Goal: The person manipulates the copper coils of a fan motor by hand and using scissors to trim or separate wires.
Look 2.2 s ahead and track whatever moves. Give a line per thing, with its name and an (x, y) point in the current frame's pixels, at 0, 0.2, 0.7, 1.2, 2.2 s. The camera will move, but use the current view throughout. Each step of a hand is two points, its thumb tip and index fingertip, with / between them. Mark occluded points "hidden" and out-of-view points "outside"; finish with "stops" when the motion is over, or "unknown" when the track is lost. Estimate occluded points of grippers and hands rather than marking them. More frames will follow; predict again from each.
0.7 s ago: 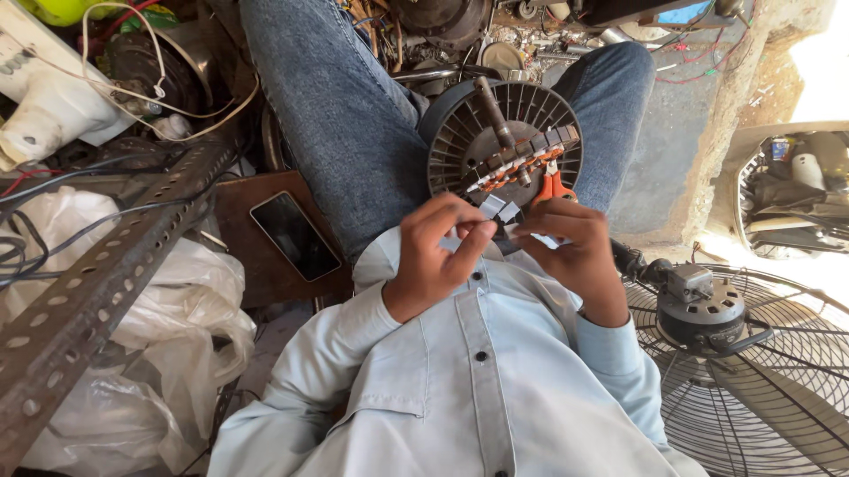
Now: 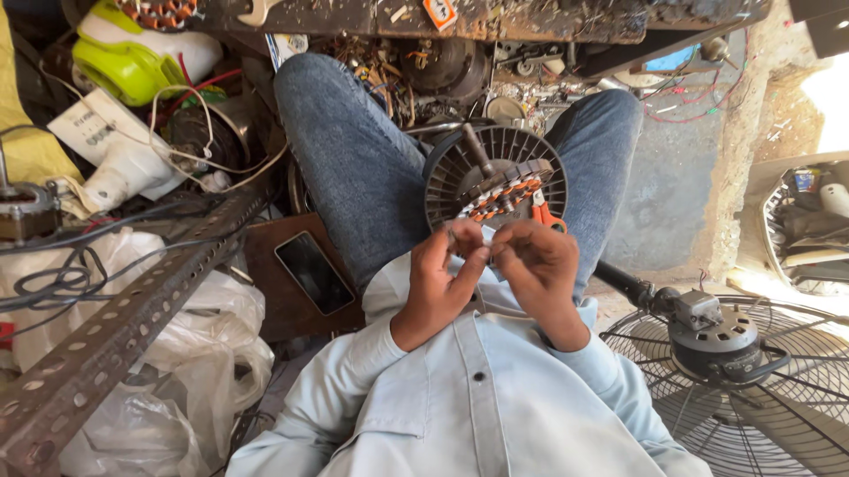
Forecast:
fan motor stator with copper coils and shaft: (503, 195) (503, 195) (503, 195) (488, 189) (479, 192)
small insulation paper strip: (487, 240) (487, 250) (476, 257) hidden hidden
left hand: (482, 248)/(479, 238) (482, 251)/(481, 248) (475, 255)/(465, 262) (478, 207)/(474, 165) (481, 194)/(460, 161)
right hand: (498, 244)/(498, 241) (496, 253)/(501, 257) (480, 275)/(484, 257) (489, 200)/(505, 197) (487, 192)/(509, 172)

